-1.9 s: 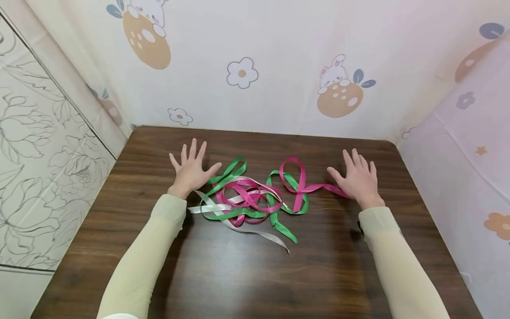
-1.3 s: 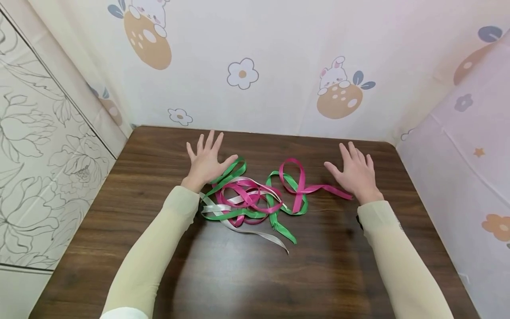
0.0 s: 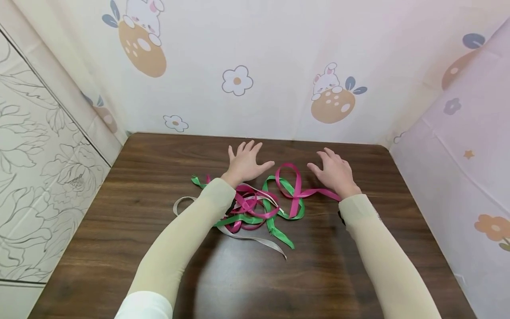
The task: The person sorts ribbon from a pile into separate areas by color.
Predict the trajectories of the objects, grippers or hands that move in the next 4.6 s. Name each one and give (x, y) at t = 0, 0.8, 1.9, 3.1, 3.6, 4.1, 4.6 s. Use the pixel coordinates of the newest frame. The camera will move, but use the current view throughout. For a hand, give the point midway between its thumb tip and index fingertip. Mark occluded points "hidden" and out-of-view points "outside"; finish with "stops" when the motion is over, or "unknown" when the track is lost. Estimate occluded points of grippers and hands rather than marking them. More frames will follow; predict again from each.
pink satin ribbon: (292, 166) (292, 166) (290, 167) (292, 163) (294, 155) (286, 142) (280, 142)
left hand: (275, 152) (283, 166) (289, 173) (280, 164) (280, 154) (276, 143) (268, 141)
right hand: (322, 159) (314, 169) (308, 177) (321, 169) (328, 159) (330, 149) (326, 151)

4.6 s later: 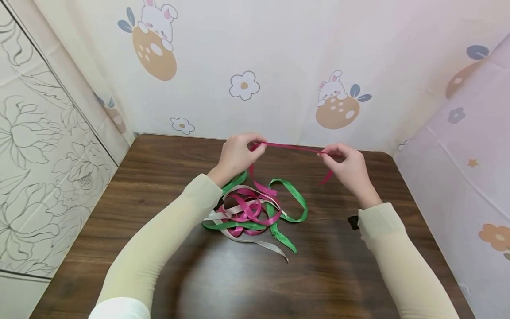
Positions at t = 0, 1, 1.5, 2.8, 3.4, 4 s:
pink satin ribbon: (285, 145) (281, 158) (274, 172) (266, 164) (263, 160) (267, 156)
left hand: (274, 145) (238, 150) (229, 158) (200, 156) (186, 147) (187, 146)
right hand: (331, 155) (342, 158) (335, 166) (346, 173) (354, 173) (364, 164)

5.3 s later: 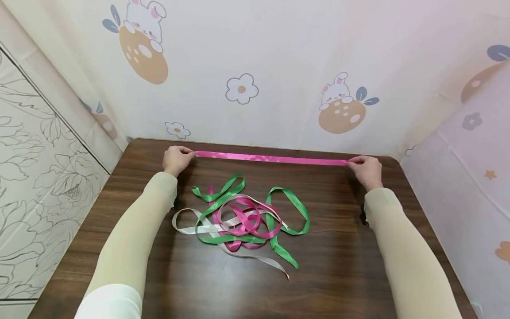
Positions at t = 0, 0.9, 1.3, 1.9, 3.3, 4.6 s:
left hand: (200, 153) (200, 152) (196, 146) (202, 147) (227, 197) (250, 237)
right hand: (358, 162) (357, 164) (364, 161) (365, 159) (321, 191) (264, 224)

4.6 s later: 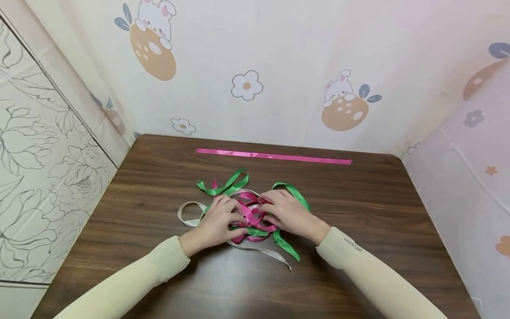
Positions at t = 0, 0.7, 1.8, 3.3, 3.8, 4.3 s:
pink satin ribbon: (251, 217) (255, 215) (263, 208) (290, 190) (293, 187) (290, 180)
left hand: (254, 230) (252, 223) (246, 214) (224, 199) (212, 196) (200, 182)
right hand: (268, 218) (279, 218) (309, 208) (390, 184) (399, 184) (402, 182)

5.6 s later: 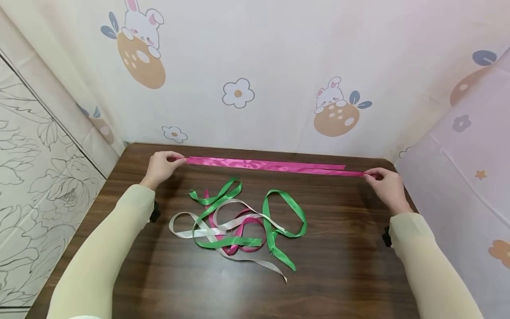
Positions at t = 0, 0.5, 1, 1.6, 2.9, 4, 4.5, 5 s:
left hand: (191, 160) (193, 160) (192, 161) (192, 163) (194, 155) (221, 184) (243, 205) (250, 217)
right hand: (375, 175) (367, 174) (362, 173) (359, 174) (367, 162) (321, 185) (295, 205) (283, 215)

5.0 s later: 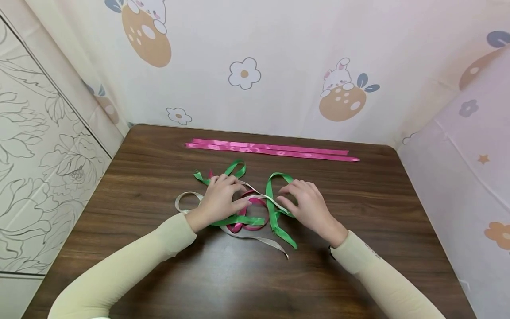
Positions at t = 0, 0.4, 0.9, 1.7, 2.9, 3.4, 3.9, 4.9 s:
pink satin ribbon: (246, 207) (246, 207) (254, 204) (268, 184) (279, 162) (281, 158) (277, 155) (275, 152)
left hand: (255, 200) (258, 205) (255, 207) (260, 188) (238, 168) (221, 161) (207, 155) (192, 144)
right hand: (287, 198) (277, 205) (274, 211) (292, 186) (334, 161) (352, 159) (356, 158) (370, 160)

